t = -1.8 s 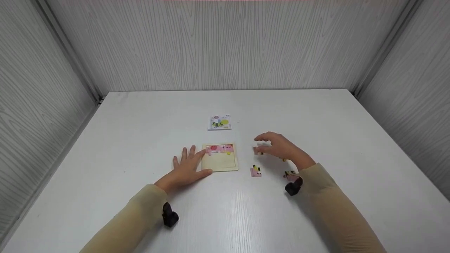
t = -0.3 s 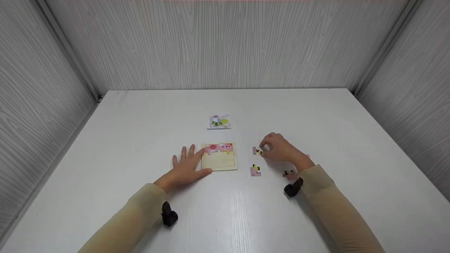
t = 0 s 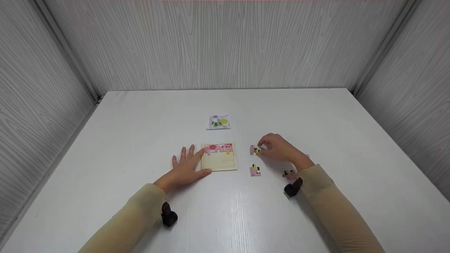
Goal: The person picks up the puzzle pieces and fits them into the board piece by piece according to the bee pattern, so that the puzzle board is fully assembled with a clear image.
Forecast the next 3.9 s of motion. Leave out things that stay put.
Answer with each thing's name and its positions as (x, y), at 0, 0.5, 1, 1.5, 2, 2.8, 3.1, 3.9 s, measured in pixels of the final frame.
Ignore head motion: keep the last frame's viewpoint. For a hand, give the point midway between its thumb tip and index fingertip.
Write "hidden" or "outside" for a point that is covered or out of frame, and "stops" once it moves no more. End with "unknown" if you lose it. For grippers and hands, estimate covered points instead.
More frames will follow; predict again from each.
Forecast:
pink puzzle piece with bee tail and white wing: (255, 150) (252, 149) (245, 149) (234, 151) (225, 152) (212, 154) stops
right hand: (256, 147) (252, 145) (244, 145) (236, 146) (225, 149) (214, 151) (211, 153) (211, 153)

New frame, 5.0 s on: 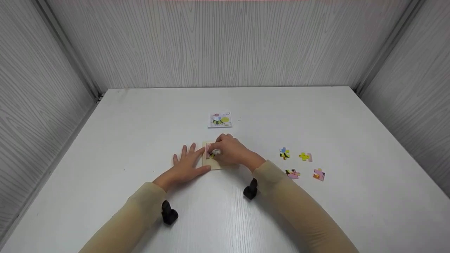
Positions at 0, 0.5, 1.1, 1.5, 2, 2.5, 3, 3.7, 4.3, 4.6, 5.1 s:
right hand: (208, 152) (208, 153) (213, 148) (224, 146) (237, 147) (253, 146) (269, 146) (284, 149) (284, 151) (283, 149) (280, 148)

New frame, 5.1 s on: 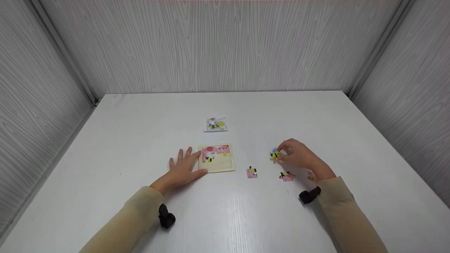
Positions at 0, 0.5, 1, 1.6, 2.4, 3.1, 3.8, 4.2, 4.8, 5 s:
puzzle piece with bee stripes and blue wing: (275, 155) (268, 152) (258, 151) (245, 151) (226, 153) (218, 156) stops
right hand: (275, 151) (268, 149) (256, 149) (243, 149) (226, 150) (217, 154) (216, 154) stops

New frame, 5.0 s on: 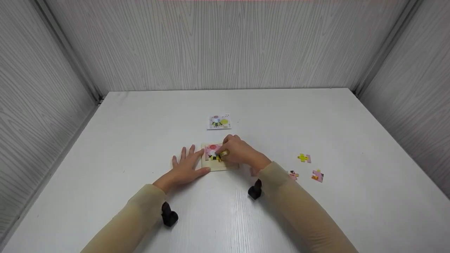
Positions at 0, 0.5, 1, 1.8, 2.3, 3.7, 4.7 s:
right hand: (216, 154) (216, 154) (218, 158) (224, 153) (237, 151) (293, 149) (304, 157)

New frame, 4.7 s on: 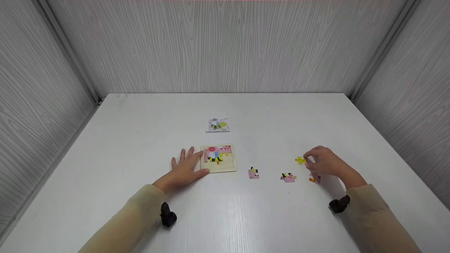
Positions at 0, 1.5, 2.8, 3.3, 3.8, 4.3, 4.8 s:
puzzle piece with yellow bee head: (302, 160) (269, 153) (231, 156) (226, 156) stops
right hand: (302, 159) (270, 151) (233, 154) (228, 154) (227, 154) stops

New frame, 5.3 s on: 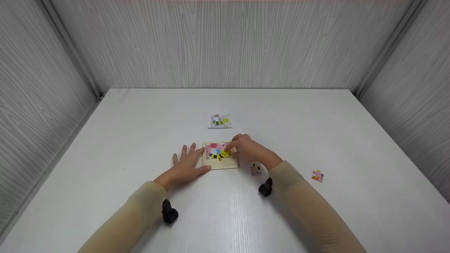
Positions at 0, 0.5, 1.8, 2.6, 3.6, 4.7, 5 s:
pink corner puzzle piece with bee stripes: (256, 169) (256, 169) (256, 169) (256, 169) (256, 170) (244, 164) (234, 163)
right hand: (226, 151) (226, 151) (229, 149) (252, 157) (256, 168) (245, 163) (234, 161)

